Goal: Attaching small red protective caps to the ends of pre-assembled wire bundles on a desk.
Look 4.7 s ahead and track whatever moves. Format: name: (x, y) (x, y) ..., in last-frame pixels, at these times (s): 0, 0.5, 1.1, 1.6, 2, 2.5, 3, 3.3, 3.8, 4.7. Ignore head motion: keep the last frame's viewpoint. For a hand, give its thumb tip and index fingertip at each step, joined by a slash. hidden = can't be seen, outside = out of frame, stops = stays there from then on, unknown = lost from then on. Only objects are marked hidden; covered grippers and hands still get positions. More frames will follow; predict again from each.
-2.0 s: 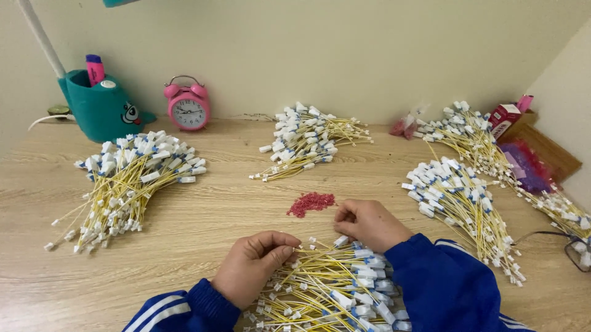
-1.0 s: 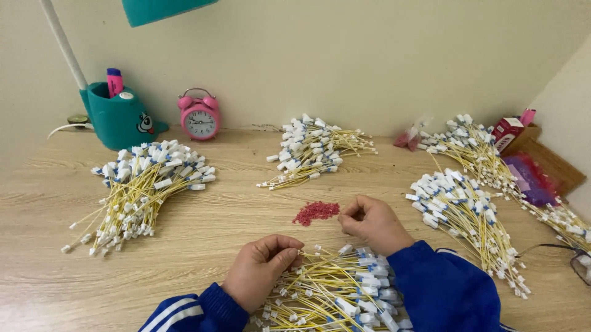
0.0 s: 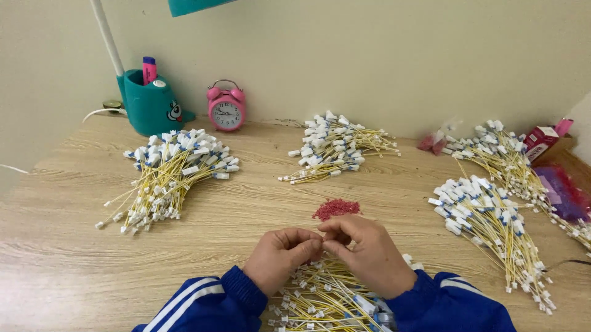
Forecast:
yellow wire with white connectors: (338, 256) (330, 257) (330, 256) (335, 244) (339, 243) (336, 243) (337, 245) (340, 249) (341, 245) (349, 256)
left hand: (318, 244)/(321, 243) (319, 246)/(322, 249) (317, 243)/(317, 250) (311, 238)/(311, 232) (312, 235)/(317, 241) (312, 237)/(317, 242) (313, 240)/(314, 242) (314, 242)/(313, 244) (314, 243)/(314, 244) (319, 255)/(316, 249)
right hand: (323, 243)/(319, 228) (321, 243)/(312, 234) (321, 247)/(316, 242) (320, 244)/(317, 241) (320, 242)/(321, 240) (319, 242)/(318, 240) (321, 244)/(320, 240) (319, 245)/(316, 242) (324, 245)/(322, 246) (343, 179)/(335, 178)

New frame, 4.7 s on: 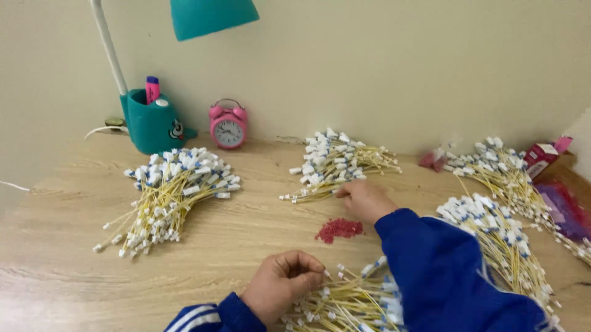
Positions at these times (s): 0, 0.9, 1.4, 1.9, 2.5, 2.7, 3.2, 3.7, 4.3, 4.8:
yellow wire with white connectors: (316, 196) (316, 189) (335, 224) (330, 233) (336, 250) (338, 249) (346, 256) (341, 262) (340, 264) (337, 270)
small red cap: hidden hidden hidden hidden hidden hidden hidden hidden (369, 225) (343, 240)
left hand: (322, 279)/(319, 273) (316, 266)/(318, 260) (293, 245)/(289, 230) (293, 244)/(290, 230) (294, 246)/(303, 238) (296, 246)/(304, 240) (313, 256)/(311, 265) (313, 255)/(308, 263) (313, 257)/(307, 264) (313, 255)/(311, 256)
right hand: (346, 198)/(337, 196) (336, 180)/(327, 183) (363, 228)/(356, 222) (370, 227)/(360, 228) (378, 248)/(367, 243) (377, 250)/(368, 244) (377, 244)/(371, 246) (365, 233)/(367, 234) (370, 228)/(372, 231) (347, 241)/(345, 243)

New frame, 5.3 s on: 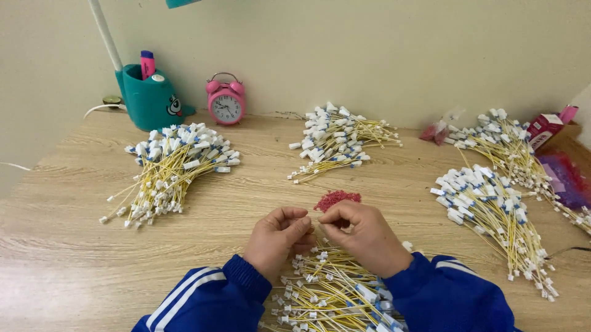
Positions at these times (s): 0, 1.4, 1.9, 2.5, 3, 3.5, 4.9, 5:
yellow wire with white connectors: hidden hidden hidden hidden hidden hidden (332, 174) (325, 163)
left hand: (309, 220)/(304, 216) (309, 224)/(309, 221) (309, 226)/(306, 215) (306, 225)/(303, 211) (308, 228)/(305, 212) (313, 231)/(313, 217) (309, 222)/(308, 209) (309, 223)/(307, 209)
right hand: (322, 226)/(320, 228) (315, 230)/(314, 229) (315, 232)/(311, 231) (315, 229)/(314, 227) (316, 233)/(315, 233) (321, 235)/(317, 238) (358, 175)/(355, 181) (353, 162)/(350, 169)

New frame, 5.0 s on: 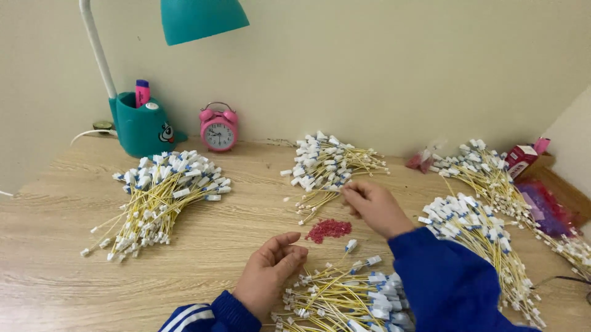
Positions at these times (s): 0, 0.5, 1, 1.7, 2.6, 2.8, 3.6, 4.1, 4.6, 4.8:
yellow wire with white connectors: (317, 192) (315, 221) (324, 242) (329, 261) stops
small red cap: hidden hidden hidden hidden hidden hidden (344, 226) (324, 237) (321, 242) (322, 242)
left hand: (300, 253)/(299, 238) (285, 242)/(282, 228) (293, 248)/(297, 239) (296, 253)/(300, 244) (297, 255)/(300, 247) (297, 255)/(301, 247) (299, 255)/(302, 248) (298, 253)/(305, 247) (301, 257)/(303, 250) (301, 258)/(304, 249)
right hand: (344, 192)/(341, 199) (347, 223)/(345, 230) (363, 243)/(357, 243) (356, 247)/(365, 259) (357, 238)/(350, 238) (358, 238)/(348, 242) (344, 229)/(348, 235) (326, 238)/(329, 247) (325, 240)/(326, 251) (324, 245)/(325, 245)

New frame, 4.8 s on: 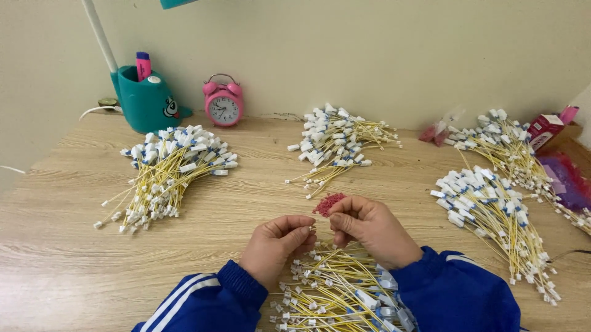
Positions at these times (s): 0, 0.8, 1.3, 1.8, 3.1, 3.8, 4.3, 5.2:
small red cap: (329, 215) (319, 229) (323, 225) hidden hidden hidden hidden hidden
left hand: (308, 231)/(311, 223) (310, 230)/(310, 223) (309, 231)/(309, 220) (309, 230)/(309, 220) (309, 233)/(308, 219) (310, 240)/(308, 218) (317, 244)/(316, 222) (314, 236)/(316, 230)
right hand: (331, 218)/(332, 218) (322, 234)/(321, 230) (324, 228)/(325, 227) (323, 238)/(317, 229) (316, 236)/(316, 235) (320, 239)/(318, 238) (323, 246)/(322, 246) (349, 162)/(347, 165)

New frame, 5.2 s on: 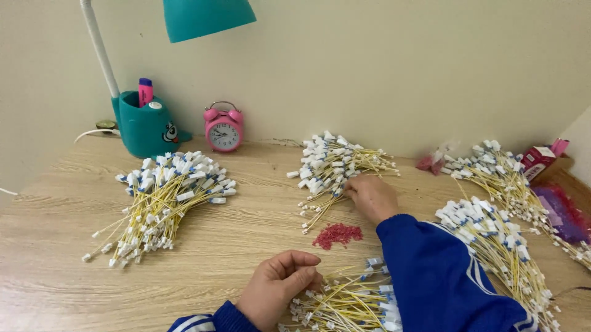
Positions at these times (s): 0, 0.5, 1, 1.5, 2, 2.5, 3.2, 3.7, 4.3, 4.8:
yellow wire with white connectors: (328, 203) (332, 235) (335, 252) (339, 256) (342, 263) (341, 265) (339, 275) stops
small red cap: hidden hidden hidden hidden hidden (342, 239) (329, 246) (327, 249) (311, 257) (314, 256)
left hand: (314, 270)/(316, 264) (299, 255)/(301, 241) (304, 260)/(305, 254) (309, 264)/(308, 259) (310, 269)/(314, 261) stops
right hand: (349, 190)/(346, 193) (351, 240)/(354, 235) (354, 253)/(351, 248) (356, 255)/(355, 254) (344, 244)/(349, 246) (346, 243)/(350, 247) (333, 250)/(331, 243) (332, 252)/(330, 247) (315, 259)/(311, 257) (320, 257)/(314, 256)

